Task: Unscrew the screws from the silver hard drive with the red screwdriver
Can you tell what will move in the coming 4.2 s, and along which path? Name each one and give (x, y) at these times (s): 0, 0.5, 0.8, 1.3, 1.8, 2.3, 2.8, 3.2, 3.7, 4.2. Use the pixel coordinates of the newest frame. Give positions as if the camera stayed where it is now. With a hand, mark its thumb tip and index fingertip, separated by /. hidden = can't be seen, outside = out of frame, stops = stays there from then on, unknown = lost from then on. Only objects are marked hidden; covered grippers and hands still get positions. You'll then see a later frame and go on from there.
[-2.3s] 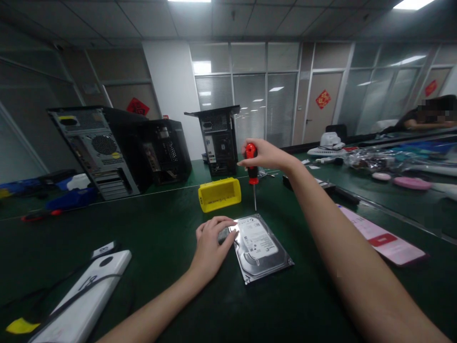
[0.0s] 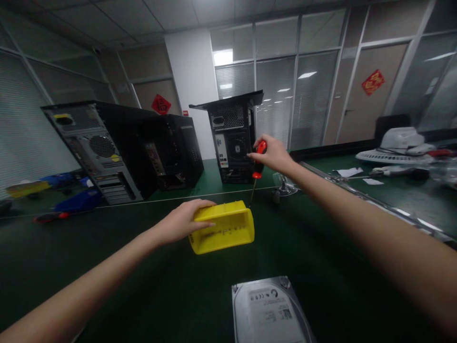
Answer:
red and black screwdriver: (258, 167) (310, 154) (316, 181) (314, 210) (270, 244) (293, 320) hidden hidden hidden hidden
silver hard drive: (269, 315) (269, 315) (284, 324) outside outside outside outside outside outside outside
yellow plastic bin: (222, 227) (233, 230) stops
left hand: (211, 224)/(217, 207) (254, 285)/(255, 232) unknown
right hand: (251, 155)/(255, 148) (289, 134)/(295, 103) (295, 155)/(301, 123) (287, 175)/(291, 144) (250, 209)/(257, 168) (286, 268)/(312, 205) unknown

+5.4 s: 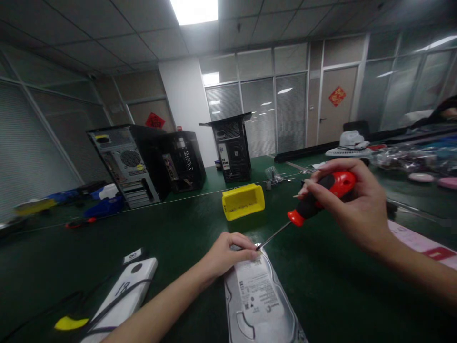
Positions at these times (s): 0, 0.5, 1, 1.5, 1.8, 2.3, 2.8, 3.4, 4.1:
red and black screwdriver: (306, 208) (303, 209) (291, 191) (277, 196) (278, 196) (278, 198) (278, 200) (276, 200) (274, 202)
left hand: (259, 257)/(261, 256) (259, 256)/(259, 254) (260, 261)/(256, 243) (257, 262)/(255, 246) stops
right hand: (307, 187)/(320, 171) (307, 190)/(318, 168) (299, 173)/(304, 153) (277, 183)/(277, 158) (280, 185)/(278, 161) (279, 186)/(278, 162) (279, 189)/(276, 164) (276, 191)/(273, 165) (275, 193)/(271, 163)

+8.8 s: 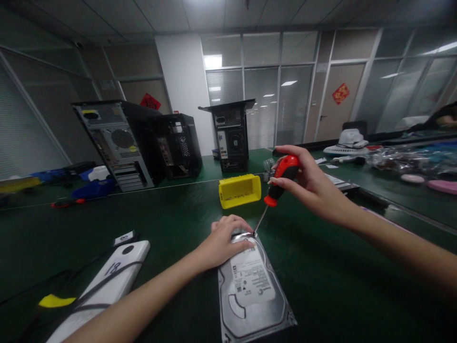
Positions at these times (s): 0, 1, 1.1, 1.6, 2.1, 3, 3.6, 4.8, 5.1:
red and black screwdriver: (276, 191) (280, 186) (282, 183) (281, 184) (280, 185) (273, 186) (274, 189) stops
left hand: (254, 244)/(255, 235) (255, 241)/(255, 234) (256, 239)/(254, 235) (254, 239)/(252, 238) (253, 238)/(252, 239) (240, 218)/(247, 223) (243, 221)/(249, 229) (244, 222)/(250, 232) (244, 222)/(250, 232)
right hand: (276, 182)/(276, 150) (284, 175)/(283, 141) (286, 173)/(286, 138) (287, 171)/(287, 137) (285, 175)/(286, 137) (272, 175)/(269, 155) (274, 179)/(271, 157) stops

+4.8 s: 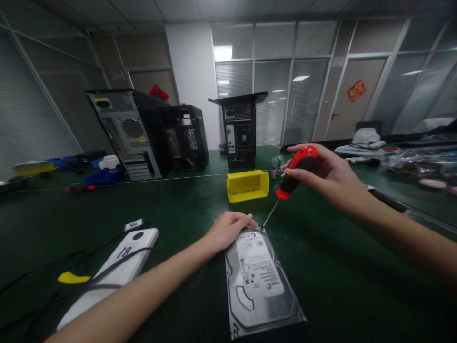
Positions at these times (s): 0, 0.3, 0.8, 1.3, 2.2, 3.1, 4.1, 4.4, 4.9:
red and black screwdriver: (288, 185) (288, 185) (289, 185) (289, 184) (288, 186) (287, 188) (273, 187) (264, 187) (263, 182)
right hand: (291, 174)/(287, 152) (291, 174)/(288, 152) (292, 174)/(289, 151) (292, 174)/(288, 152) (289, 177)/(287, 153) (291, 180)/(287, 153) (267, 181)/(270, 161) (248, 182)/(255, 157) (258, 163)/(250, 149)

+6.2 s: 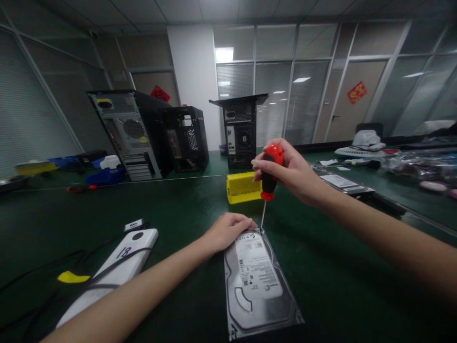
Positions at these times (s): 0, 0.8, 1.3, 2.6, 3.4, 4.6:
right hand: (259, 166)/(262, 151) (265, 152)/(257, 149) (261, 153)/(253, 150) (262, 154)/(254, 150) (257, 168)/(263, 155) (267, 156)/(264, 159)

